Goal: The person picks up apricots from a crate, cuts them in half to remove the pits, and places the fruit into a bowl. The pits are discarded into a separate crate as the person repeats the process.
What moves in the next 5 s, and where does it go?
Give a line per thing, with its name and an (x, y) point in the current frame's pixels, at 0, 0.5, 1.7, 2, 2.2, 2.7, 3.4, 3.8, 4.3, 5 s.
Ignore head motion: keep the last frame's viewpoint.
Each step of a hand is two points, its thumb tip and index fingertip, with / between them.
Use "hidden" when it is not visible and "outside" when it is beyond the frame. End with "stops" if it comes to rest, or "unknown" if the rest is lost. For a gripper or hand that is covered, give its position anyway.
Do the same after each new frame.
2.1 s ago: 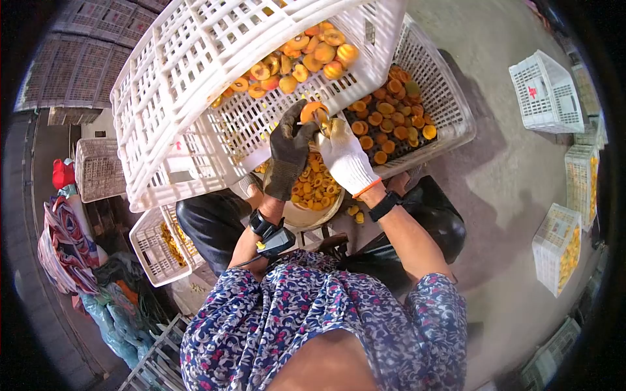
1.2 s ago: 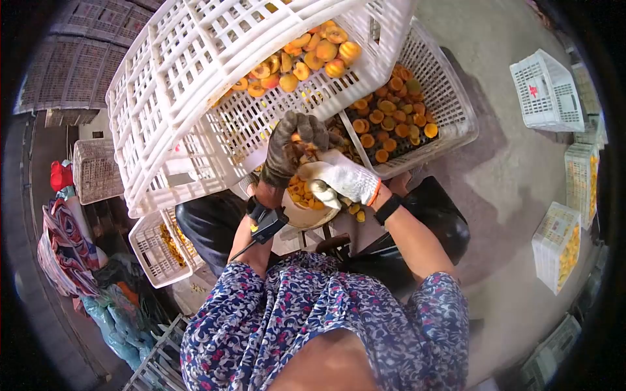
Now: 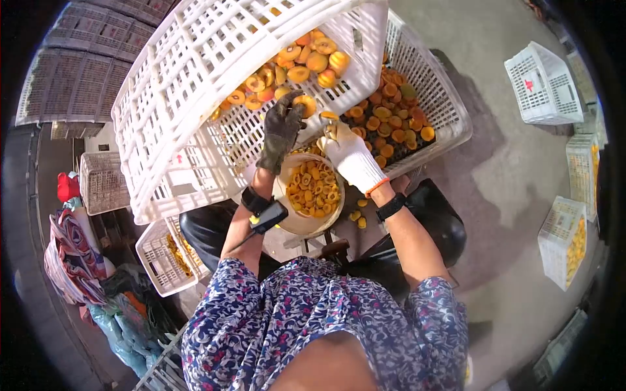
small metal pitting knife: (330, 125) (322, 131) (312, 150) hidden hidden hidden (349, 106) (329, 124) (321, 147) hidden
orange apricot half: (304, 106) (315, 118) (304, 139) (290, 155) (299, 129) hidden hidden hidden hidden hidden
red-blushed apricot half: (298, 73) (298, 73) (298, 73) (298, 73) (298, 73) (309, 90) (326, 121) (318, 124) (312, 137) (304, 155)
left hand: (302, 107)/(300, 95) (312, 126)/(308, 108) (289, 127)/(312, 128) (291, 140)/(300, 143) (299, 128)/(301, 119) (304, 84)/(297, 67) (329, 134)/(331, 108) (322, 125)/(323, 105) (303, 125)/(322, 122) (291, 126)/(312, 149)
right hand: (327, 144)/(333, 140) (323, 149)/(331, 142) (310, 165)/(319, 172) (306, 206)/(313, 216) (320, 212)/(326, 211) (319, 197)/(326, 192) (342, 124)/(341, 135) (332, 148)/(340, 138) (325, 163)/(330, 151) (308, 184)/(311, 197)

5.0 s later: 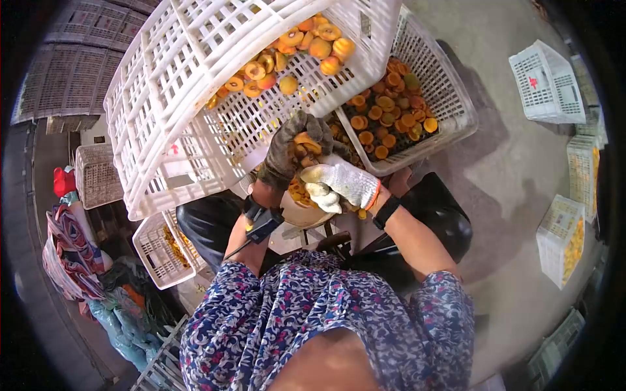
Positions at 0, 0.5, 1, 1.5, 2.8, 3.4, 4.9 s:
small metal pitting knife: hidden hidden hidden (322, 120) hidden hidden (324, 143)
red-blushed apricot half: (306, 145) (378, 91) hidden hidden hidden hidden hidden
yellow apricot half: hidden hidden (312, 80) (307, 111) (294, 149) (396, 112) hidden
yellow-orange apricot half: (288, 85) (288, 85) (288, 85) (288, 85) (288, 85) hidden (317, 127)
left hand: (293, 114)/(315, 139) (329, 69)/(318, 66) (302, 76)/(315, 65) (301, 121)/(303, 96) (289, 126)/(307, 142) (304, 85)/(298, 59) (307, 113)/(321, 107)
right hand: (310, 175)/(313, 190) (335, 194)/(337, 194) (338, 195)/(339, 195) (320, 138)/(324, 132) (303, 180)/(308, 184) (323, 197)/(328, 194) (329, 149)/(339, 139)

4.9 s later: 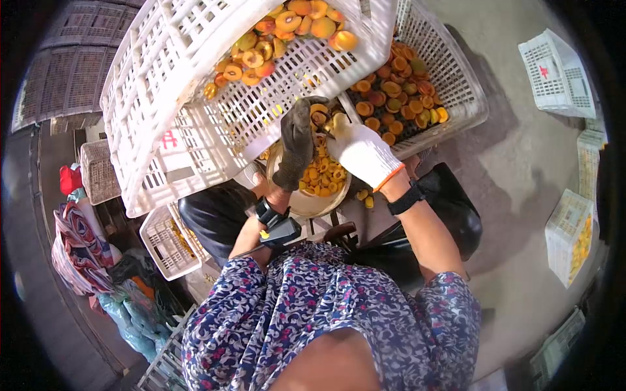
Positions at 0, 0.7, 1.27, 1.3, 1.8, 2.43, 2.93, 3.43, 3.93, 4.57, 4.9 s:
small metal pitting knife: (326, 131) (324, 125) hidden hidden hidden hidden hidden (337, 105) (334, 98) (332, 121) (316, 143)
yellow-orange apricot half: (318, 114) (320, 116) (308, 133) (308, 136) hidden hidden hidden hidden hidden hidden hidden
orange apricot half: hidden hidden hidden hidden hidden hidden hidden (284, 65) (324, 92) (328, 111) (311, 127)
left hand: (306, 100)/(322, 93) (309, 103)/(321, 98) (286, 99)/(307, 122) (285, 98)/(305, 118) (351, 35)/(344, 17) (328, 58)/(333, 47) (329, 62)/(331, 49) (289, 78)/(283, 58) (300, 83)/(326, 73) (304, 87)/(341, 100) (293, 96)/(318, 125)
right hand: (331, 138)/(342, 126) (329, 139)/(339, 145) (315, 164)/(317, 178) (313, 167)/(316, 180) (345, 184)/(348, 182) (339, 173)/(343, 169) (345, 161)/(348, 152) (335, 127)/(340, 127) (335, 120)/(346, 111) (335, 141)/(342, 139) (318, 166)/(334, 178)

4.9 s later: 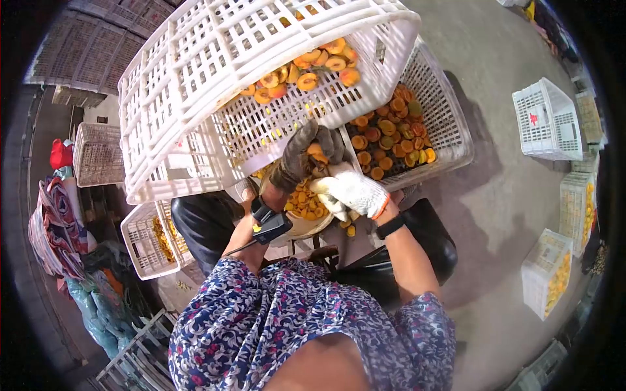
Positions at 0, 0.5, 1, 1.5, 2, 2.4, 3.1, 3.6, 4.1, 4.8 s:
small metal pitting knife: (319, 167) (325, 155) (330, 144) (335, 134) (341, 136) (325, 154) (335, 145) (342, 138) (341, 135) hidden
orange apricot half: (316, 152) (370, 110) hidden hidden hidden hidden hidden hidden hidden hidden
orange apricot half: hidden hidden hidden (322, 117) (338, 126) (326, 138) (395, 121) hidden hidden hidden
orange apricot half: hidden hidden hidden hidden (330, 110) (330, 110) (327, 116) (326, 121) (336, 125) (319, 153)
left hand: (307, 121)/(324, 151) (321, 94)/(332, 78) (299, 99)/(303, 90) (315, 122)/(316, 113) (332, 129)/(328, 122) (314, 113)/(335, 128) (338, 117)/(343, 95) (317, 127)/(325, 106) (328, 136)/(334, 109) (312, 124)/(326, 144)
right hand: (318, 188)/(331, 201) (329, 206)/(331, 204) (330, 196)/(333, 193) (331, 151)/(341, 147) (339, 153)/(346, 148) (324, 169)/(330, 171) (322, 200)/(329, 199) (337, 151)/(343, 151) (334, 157)/(337, 163) (315, 190)/(314, 192)

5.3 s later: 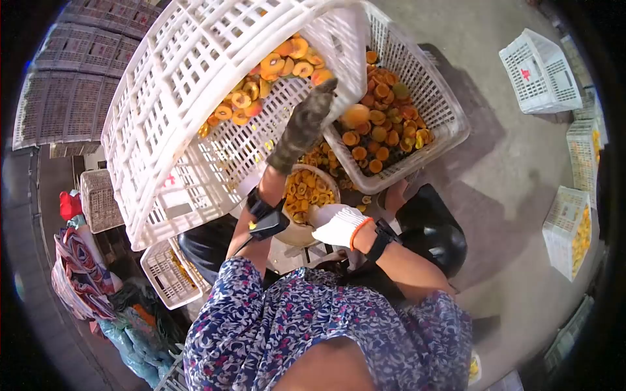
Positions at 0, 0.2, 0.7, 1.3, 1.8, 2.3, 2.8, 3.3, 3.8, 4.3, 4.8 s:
small metal pitting knife: hidden hidden hidden (317, 141) (307, 160) hidden hidden hidden (312, 135) (316, 141) (299, 175)
red-blushed apricot half: (322, 76) (316, 86) (298, 117) (315, 133) (307, 146) (276, 149) hidden hidden hidden hidden hidden
yellow-orange apricot half: hidden hidden hidden hidden hidden hidden hidden hidden (295, 123) (311, 132) (300, 158)
left hand: (319, 98)/(331, 87) (334, 89)/(331, 72) (295, 118)/(295, 102) (308, 140)/(314, 116) (289, 129)/(318, 134) (259, 134)/(278, 132) (275, 66)/(267, 52) (284, 108)/(277, 98) (293, 131)/(293, 114) (299, 138)/(300, 125) (282, 138)/(305, 143)
right hand: (319, 228)/(325, 226) (327, 220)/(329, 217) (324, 169)/(332, 167) (315, 163)/(323, 154) (309, 174)/(316, 169) (313, 228)/(313, 225) (318, 207)/(322, 204) (323, 185)/(329, 186) (313, 156)/(319, 151) (312, 163)/(319, 156) (301, 184)/(308, 188)

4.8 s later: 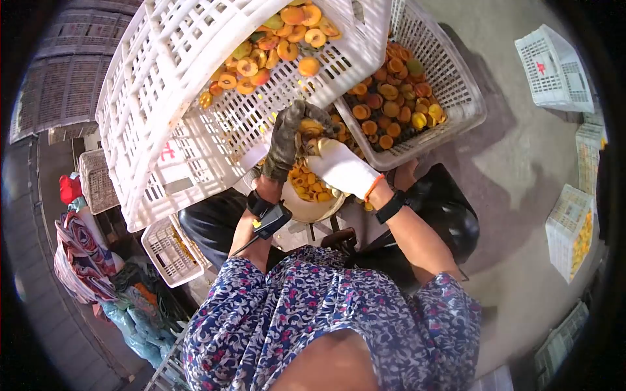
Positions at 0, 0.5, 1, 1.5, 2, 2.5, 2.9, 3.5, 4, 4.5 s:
small metal pitting knife: (309, 147) (303, 207) (312, 165) (324, 110) (325, 120) (327, 137) (325, 132) (322, 124) (319, 118) (331, 108)
yellow-orange apricot half: (311, 128) (291, 103) hidden hidden hidden hidden hidden hidden hidden hidden
orange apricot half: (308, 66) (308, 66) (305, 67) (312, 103) (319, 112) (324, 123) (309, 138) hidden hidden hidden
orange apricot half: hidden hidden hidden hidden hidden hidden hidden hidden (276, 83) (322, 96)
left hand: (292, 106)/(316, 113) (268, 91)/(284, 86) (310, 77)/(305, 59) (293, 98)/(316, 84) (301, 106)/(324, 100) (313, 118)/(325, 113) (290, 108)/(320, 134) (264, 62)/(250, 46) (274, 88)/(271, 76) (316, 106)/(312, 91)
right hand: (311, 157)/(318, 162) (315, 214)/(321, 211) (326, 180)/(331, 178) (328, 130)/(335, 114) (330, 137)/(342, 123) (331, 148)/(342, 154) (318, 166)/(329, 178) (331, 185)/(338, 181) (321, 137)/(332, 133) (329, 128)/(338, 120)

